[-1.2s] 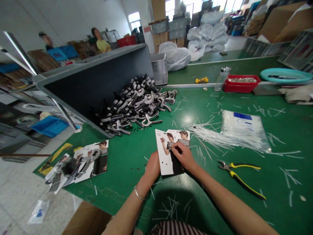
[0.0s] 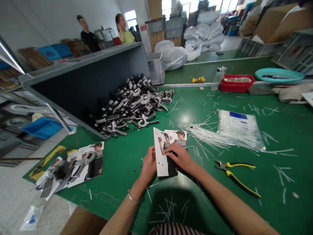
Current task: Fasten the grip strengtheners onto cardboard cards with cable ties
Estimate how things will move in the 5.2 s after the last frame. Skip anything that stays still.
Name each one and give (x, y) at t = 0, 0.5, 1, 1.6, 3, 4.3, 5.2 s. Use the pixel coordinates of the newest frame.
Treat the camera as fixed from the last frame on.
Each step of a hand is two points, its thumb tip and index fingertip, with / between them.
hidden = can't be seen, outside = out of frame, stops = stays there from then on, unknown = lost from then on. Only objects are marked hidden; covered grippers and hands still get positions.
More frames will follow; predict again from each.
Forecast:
printed cardboard card: (165, 153) (165, 151) (165, 147) (171, 157) (178, 160) (175, 167) (169, 156)
white cable tie: hidden hidden (192, 128) (189, 139) (169, 141) (161, 155) (160, 160)
left hand: (160, 154)/(159, 148) (161, 156)/(161, 149) (156, 154)/(156, 147) (156, 151)/(159, 147) (163, 149)/(163, 152) (158, 154)/(159, 149) (152, 155)/(151, 153)
right hand: (167, 153)/(166, 154) (188, 144)/(186, 144) (191, 126)/(191, 128) (187, 128)/(188, 130) (171, 140)/(172, 140) (163, 158)/(163, 153) (179, 152)/(176, 149)

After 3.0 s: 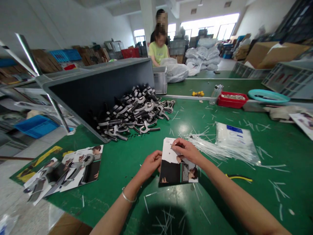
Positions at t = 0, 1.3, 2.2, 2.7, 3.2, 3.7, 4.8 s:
printed cardboard card: (178, 168) (174, 176) (169, 164) (176, 160) (175, 163) (174, 167) (174, 167)
grey and black grip strengthener: (147, 129) (147, 129) (147, 129) (147, 129) (146, 129) (158, 139) (175, 159)
white cable tie: (172, 148) (163, 162) (161, 167) (172, 173) (175, 173) hidden hidden
left hand: (165, 156)/(165, 159) (160, 161)/(161, 156) (154, 161)/(152, 160) (165, 174)/(164, 172) (144, 132)/(144, 127) (150, 134)/(153, 134) (170, 152)/(173, 150)
right hand: (174, 148)/(174, 148) (164, 165)/(164, 161) (180, 161)/(177, 156) (185, 161)/(180, 157) (182, 160)/(176, 156) (173, 154)/(170, 140) (181, 165)/(179, 164)

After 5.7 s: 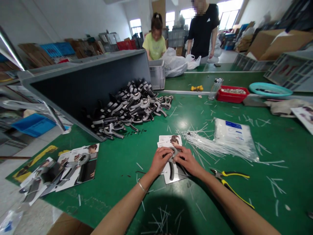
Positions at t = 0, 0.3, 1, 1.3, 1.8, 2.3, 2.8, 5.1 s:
printed cardboard card: (174, 166) (173, 165) (174, 166) (173, 161) (171, 159) (170, 152) (170, 152) (173, 154)
grey and black grip strengthener: (173, 159) (173, 158) (173, 158) (174, 153) (170, 155) (170, 147) (170, 147) (173, 149)
left hand: (172, 153)/(174, 152) (172, 152)/(175, 151) (172, 153)/(174, 153) (173, 153)/(174, 155) (172, 172)/(165, 164) (161, 162)/(164, 160) (168, 158)/(169, 159) (169, 152)/(168, 148)
right hand: (175, 157)/(174, 160) (174, 157)/(174, 160) (174, 154)/(173, 157) (176, 154)/(174, 147) (178, 164)/(175, 164) (176, 160)/(173, 162) (171, 157)/(171, 159) unknown

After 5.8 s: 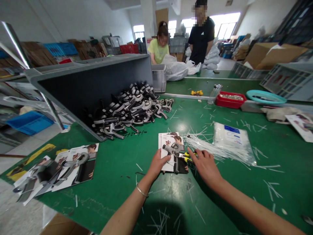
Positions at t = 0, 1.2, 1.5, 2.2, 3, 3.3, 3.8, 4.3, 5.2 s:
printed cardboard card: (173, 155) (164, 147) (166, 147) (62, 174) stops
printed cardboard card: (168, 137) (168, 137) (168, 137) (168, 137) (171, 150) (166, 153) (152, 162) (152, 157) (156, 161)
grey and black grip strengthener: (174, 151) (165, 144) (168, 144) (59, 173) stops
yellow and black cutting pliers: (187, 158) (180, 171) (180, 172) (238, 183) stops
white cable tie: hidden hidden hidden hidden (195, 151) (204, 151) (178, 147) (167, 154) (161, 157)
left hand: (170, 156)/(167, 150) (162, 154)/(158, 151) (165, 156)/(160, 151) (124, 166)/(124, 152) (160, 153)/(158, 148) (159, 156)/(156, 148) (147, 163)/(146, 155) (150, 159)/(151, 154) (149, 166)/(154, 161)
right hand: (200, 159)/(188, 149) (182, 177)/(181, 159) (180, 177)/(178, 169) (206, 159)/(206, 159) (199, 153)/(199, 154) (204, 147)/(203, 150) (176, 148)/(176, 148) (166, 154)/(164, 155) (163, 157)/(161, 156)

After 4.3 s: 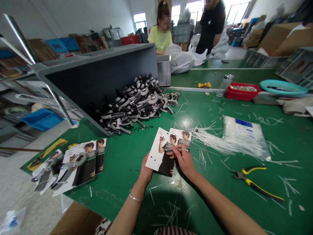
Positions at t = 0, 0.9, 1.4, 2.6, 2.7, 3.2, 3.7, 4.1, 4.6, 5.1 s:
printed cardboard card: (162, 152) (165, 157) (162, 154) (164, 155) (163, 155) (171, 152) (175, 152) (173, 150) (182, 158) (180, 158)
white cable tie: (177, 149) (170, 152) (166, 151) (164, 154) (165, 155) (172, 154) hidden hidden hidden hidden
white cable tie: hidden hidden hidden hidden hidden hidden (210, 146) (213, 155) (195, 155) (189, 158)
left hand: (159, 154)/(159, 150) (158, 161)/(163, 156) (160, 160)/(162, 159) (161, 158)/(159, 148) (159, 156)/(159, 149) (168, 152)/(165, 147) (166, 158)/(163, 151) (164, 152)/(162, 148) (168, 146)/(167, 146) (168, 151)/(166, 147)
right hand: (175, 149)/(173, 150) (173, 152)/(169, 151) (169, 153)/(166, 154) (166, 156)/(165, 157) (166, 156)/(165, 158) (202, 151)/(201, 150) (212, 148)/(211, 149) (214, 150)/(211, 149) (193, 146)/(193, 151) (187, 151)/(188, 156)

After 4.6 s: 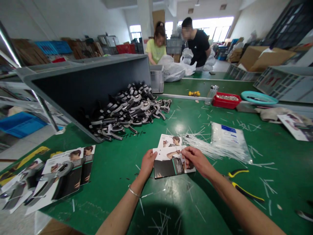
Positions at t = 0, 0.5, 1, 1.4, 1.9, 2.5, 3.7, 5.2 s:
printed cardboard card: (172, 162) (171, 163) (170, 162) (171, 165) (171, 168) (175, 172) (172, 180) (167, 155)
white cable tie: (184, 159) (179, 161) (169, 152) (170, 148) (170, 147) (169, 147) (162, 158) (163, 165)
left hand: (159, 151)/(158, 150) (159, 155)/(157, 151) (159, 155)/(157, 151) (159, 155)/(157, 151) (163, 156)/(161, 150) (163, 156)/(164, 153) (160, 167)/(164, 166) (158, 164)/(154, 160)
right hand: (182, 150)/(183, 155) (176, 155)/(177, 159) (170, 147)/(171, 150) (173, 144)/(174, 145) (173, 145)/(173, 147) (170, 149)/(170, 149) (164, 159)/(162, 160) (173, 129)/(171, 129)

